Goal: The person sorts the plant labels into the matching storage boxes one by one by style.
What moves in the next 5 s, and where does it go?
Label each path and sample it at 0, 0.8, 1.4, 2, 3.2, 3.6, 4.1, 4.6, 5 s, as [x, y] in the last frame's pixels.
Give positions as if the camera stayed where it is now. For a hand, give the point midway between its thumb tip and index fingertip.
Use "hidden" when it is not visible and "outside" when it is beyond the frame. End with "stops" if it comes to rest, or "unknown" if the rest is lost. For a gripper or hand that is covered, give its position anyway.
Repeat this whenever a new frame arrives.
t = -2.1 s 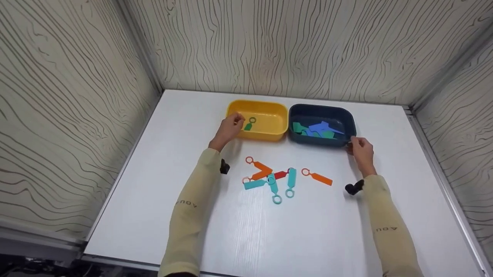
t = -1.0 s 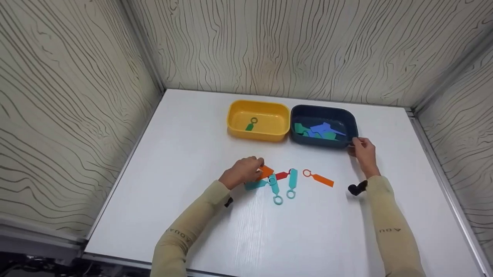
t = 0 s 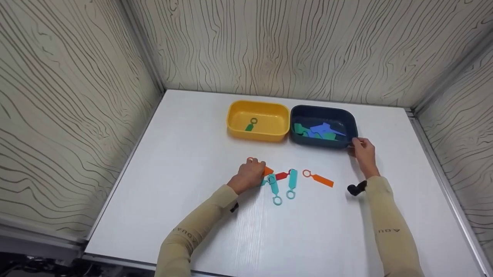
orange plant label: [265, 174] [266, 174] [265, 166] [262, 153] [263, 118] [262, 117] [258, 122] [253, 129] [253, 129]
left hand: [269, 180] [270, 178] [271, 174] [267, 160] [266, 123] [265, 120] [266, 126] [269, 144] [270, 160]

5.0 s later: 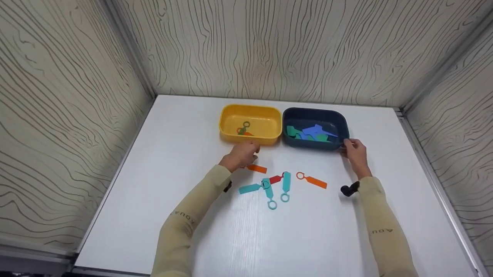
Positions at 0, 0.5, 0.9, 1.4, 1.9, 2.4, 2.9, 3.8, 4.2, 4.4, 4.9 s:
orange plant label: [255, 168] [260, 169] [260, 170] [260, 169] [259, 168] [256, 167] [256, 161] [257, 137] [257, 128] [256, 124] [249, 134]
left hand: [264, 163] [267, 174] [266, 175] [265, 173] [265, 172] [263, 172] [262, 168] [262, 144] [262, 134] [260, 130] [258, 124]

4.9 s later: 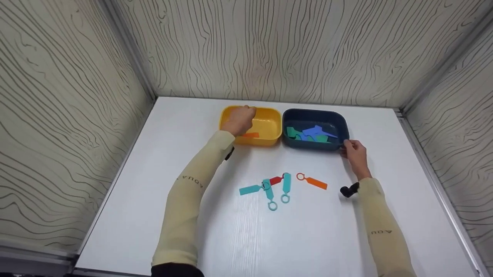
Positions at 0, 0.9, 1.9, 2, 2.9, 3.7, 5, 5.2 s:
teal plant label: [254, 188] [254, 188] [254, 188] [254, 188] [257, 187] [257, 186] [254, 171] [252, 164]
left hand: [258, 125] [268, 139] [269, 173] [268, 178] [263, 193] [262, 191] [258, 177] [256, 170]

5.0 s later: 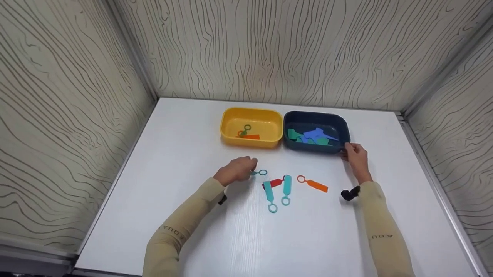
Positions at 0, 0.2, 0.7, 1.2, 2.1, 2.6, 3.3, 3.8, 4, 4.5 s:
teal plant label: [254, 173] [252, 166] [255, 147] [256, 134] [247, 136] stops
left hand: [259, 179] [257, 172] [258, 152] [260, 139] [255, 125] [257, 132] [269, 150] [275, 172] [277, 180] [279, 198]

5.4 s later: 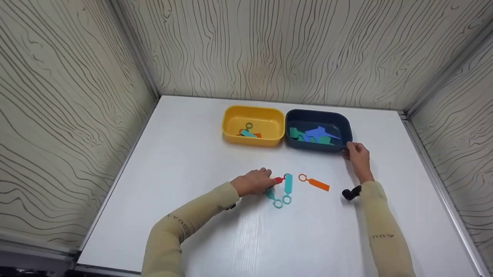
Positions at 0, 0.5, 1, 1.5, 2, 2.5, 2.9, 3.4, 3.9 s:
teal plant label: [271, 195] [270, 193] [270, 188] [269, 179] [268, 167] [265, 156] [262, 142] [261, 129] [258, 123]
left hand: [277, 195] [273, 194] [272, 191] [271, 184] [269, 174] [266, 164] [262, 148] [261, 136] [259, 129]

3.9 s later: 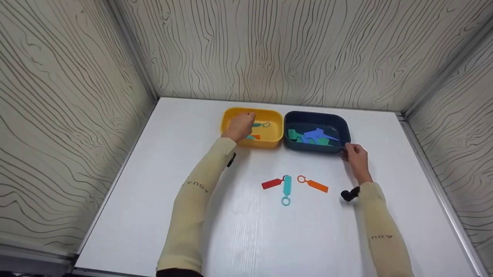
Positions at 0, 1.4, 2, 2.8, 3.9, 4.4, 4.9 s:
teal plant label: [257, 125] [246, 134] stops
left hand: [258, 131] [271, 140] [281, 162] [281, 187] [273, 184] stops

